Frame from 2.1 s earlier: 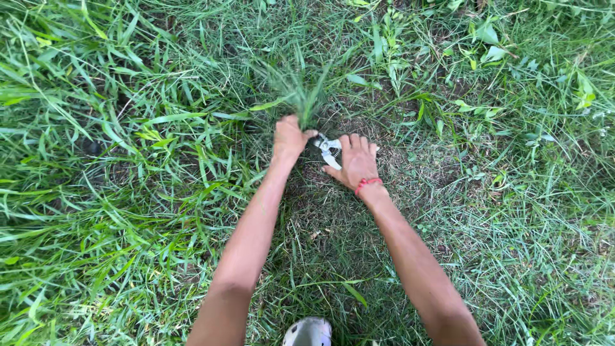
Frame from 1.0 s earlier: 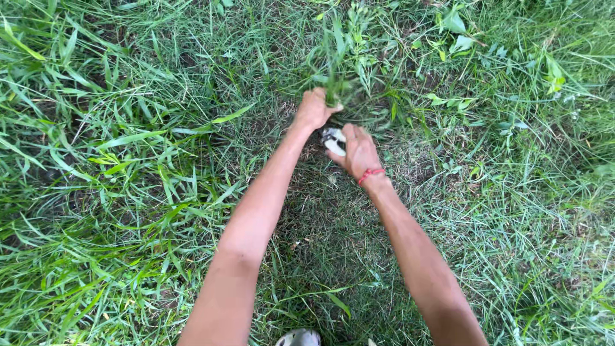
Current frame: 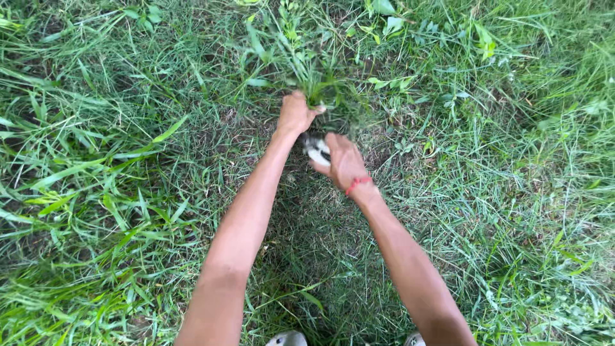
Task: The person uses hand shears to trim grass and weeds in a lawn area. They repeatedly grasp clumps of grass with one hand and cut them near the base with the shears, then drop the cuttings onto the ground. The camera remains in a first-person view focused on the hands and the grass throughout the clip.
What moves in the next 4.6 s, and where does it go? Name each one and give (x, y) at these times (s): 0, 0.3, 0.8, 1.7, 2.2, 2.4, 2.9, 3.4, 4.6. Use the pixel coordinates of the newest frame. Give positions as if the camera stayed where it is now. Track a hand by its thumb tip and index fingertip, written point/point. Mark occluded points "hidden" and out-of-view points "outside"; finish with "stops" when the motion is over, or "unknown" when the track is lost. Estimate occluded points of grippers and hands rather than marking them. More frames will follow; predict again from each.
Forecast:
white-handled pruning shears: (317, 149) (374, 146) (397, 155) (422, 169) (400, 161) (402, 173) (400, 150) (403, 162) (382, 142)
bunch of green grass blades: (313, 88) (353, 108) (371, 104) hidden hidden hidden hidden hidden (346, 99)
left hand: (324, 112)/(313, 100) (350, 126)/(341, 106) (373, 127)/(372, 103) (400, 160)/(393, 155) (386, 131)/(387, 131) (382, 127)/(381, 125) (389, 120)/(389, 116) (394, 123)/(396, 120) (343, 133)/(338, 117)
right hand: (316, 165)/(331, 143) (362, 163)/(389, 134) (384, 176)/(414, 155) (409, 187)/(442, 171) (390, 178)/(414, 162) (393, 191)/(418, 171) (390, 169)/(417, 150) (395, 179)/(420, 161) (370, 162)/(398, 139)

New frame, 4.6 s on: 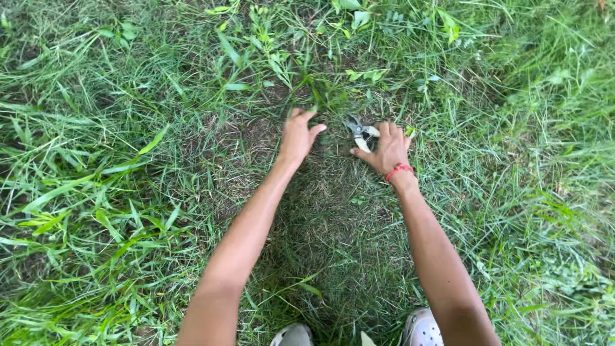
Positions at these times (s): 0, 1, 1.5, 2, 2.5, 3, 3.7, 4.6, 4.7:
white-handled pruning shears: (361, 134) (352, 123) (355, 102) (349, 90) (352, 110) (368, 113) (318, 111) (326, 113) (342, 114)
bunch of green grass blades: (323, 95) (331, 91) (325, 76) (321, 66) (301, 100) (323, 90) (297, 87) (308, 73) (303, 76)
left hand: (324, 128)/(317, 113) (356, 100)/(355, 95) (341, 85)/(346, 78) (334, 77)/(334, 73) (301, 126)/(297, 122) (311, 106)/(310, 101) (280, 95)/(287, 87) (301, 76)/(295, 66) (301, 80)/(296, 67)
right hand: (353, 154)/(377, 129) (345, 137)/(361, 114) (354, 123)/(369, 93) (350, 112)/(363, 81) (348, 130)/(366, 101) (354, 134)/(377, 113) (316, 131)/(331, 102) (326, 136)/(340, 106) (337, 132)/(356, 104)

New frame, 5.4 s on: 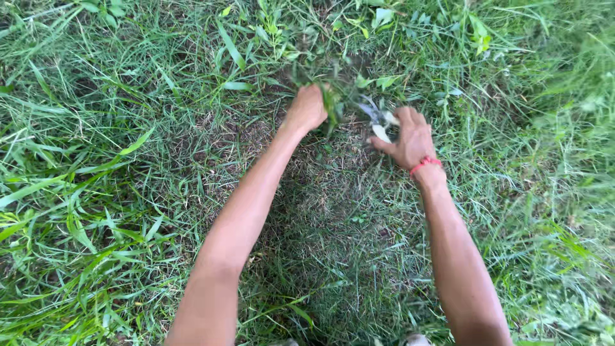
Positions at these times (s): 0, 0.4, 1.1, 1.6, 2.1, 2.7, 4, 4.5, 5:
white-handled pruning shears: (379, 118) (353, 164) (344, 124) (392, 146) (379, 137) (576, 222) (598, 139) (495, 124) (482, 124)
bunch of green grass blades: (329, 98) (303, 102) (298, 118) (345, 163) (360, 163) hidden hidden hidden hidden
left hand: (329, 95)/(328, 99) (315, 108)/(314, 104) (308, 117)/(310, 116) (329, 162)/(336, 158) (357, 175)/(363, 173) (376, 150)/(376, 144) (478, 196)/(481, 196) (452, 93)/(453, 88) (449, 76)/(449, 71)
right hand: (369, 140)/(393, 117) (347, 182)/(368, 153) (340, 144)/(358, 120) (374, 164)/(407, 146) (373, 161)/(397, 147) (549, 250)/(575, 232) outside/(576, 147) (489, 150)/(516, 110) (480, 145)/(499, 113)

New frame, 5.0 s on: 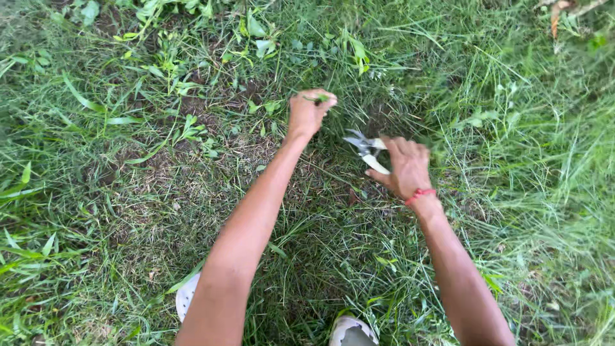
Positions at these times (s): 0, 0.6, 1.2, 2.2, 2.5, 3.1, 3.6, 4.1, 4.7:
white-handled pruning shears: (367, 149) (364, 136) (383, 70) (324, 127) (351, 121) (332, 102) (345, 91) (334, 82) (319, 106)
tuft of long grass and leafy stems: (354, 69) (305, 91) (298, 122) hidden hidden hidden hidden hidden hidden
left hand: (334, 103)/(335, 99) (270, 140)/(273, 134) (321, 131)/(332, 111) (313, 110)/(312, 107) (295, 95)/(292, 89) (304, 89)/(305, 83) (315, 75)/(314, 59) (291, 63)/(291, 57) (296, 113)/(293, 98)
right hand: (367, 170)/(382, 139) (360, 162)/(379, 128) (370, 96)/(397, 67) (328, 145)/(335, 113) (349, 147)/(360, 110) (334, 127)/(344, 90) (340, 116)/(355, 81) (336, 108)/(343, 68) (329, 128)/(331, 90)

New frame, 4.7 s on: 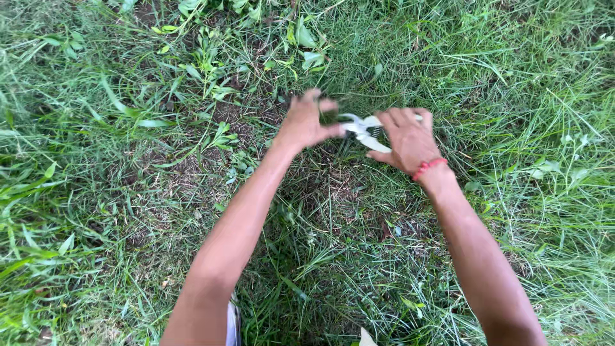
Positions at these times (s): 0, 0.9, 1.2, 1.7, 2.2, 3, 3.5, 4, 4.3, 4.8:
white-handled pruning shears: (363, 130) (351, 135) (332, 122) (364, 154) (340, 176) (369, 94) (350, 83) (353, 115) (323, 122) (432, 165)
left hand: (333, 131)/(333, 114) (290, 118)/(288, 112) (251, 121)/(243, 109) (322, 141)/(327, 132) (302, 141)/(304, 144) (346, 91)/(350, 84) (328, 77)/(330, 72) (306, 126)/(306, 103) (310, 116)/(310, 112) (339, 226)/(339, 205)
right hand: (370, 155)/(379, 115) (352, 165)/(363, 126) (338, 144)/(344, 114) (361, 181)/(372, 140) (347, 193)/(351, 160) (366, 119)/(383, 92) (352, 110)/(365, 76) (357, 144)/(365, 100) (328, 149)/(331, 114) (419, 192)/(447, 157)

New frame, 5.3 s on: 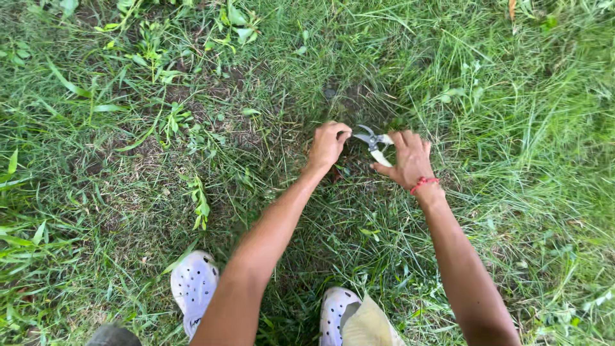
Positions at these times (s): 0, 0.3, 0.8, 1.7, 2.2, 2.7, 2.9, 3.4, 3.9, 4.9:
white-handled pruning shears: (376, 144) (365, 142) (300, 132) (412, 183) (385, 170) (419, 166) (415, 170) (413, 147) (410, 145) (410, 170)
small leafy weed sprig: (426, 120) (426, 120) (426, 120) (436, 138) (443, 126) (459, 128) (447, 116) (455, 109) (455, 106) (465, 141)
left hand: (349, 136)/(350, 129) (335, 130)/(337, 125) (279, 118)/(279, 114) (389, 163)/(393, 150) (385, 142)/(383, 136) (394, 136)/(404, 129) (386, 128)/(395, 121) (391, 129)/(396, 122) (391, 127)/(396, 120) (400, 148)/(409, 145)
right hand: (374, 165)/(390, 130) (366, 164)/(378, 132) (305, 153)/(311, 122) (403, 203)/(429, 176) (382, 187)/(400, 165) (408, 184)/(432, 162) (409, 186)/(429, 167) (412, 164)/(427, 140) (402, 156)/(419, 135) (402, 183)/(420, 166)

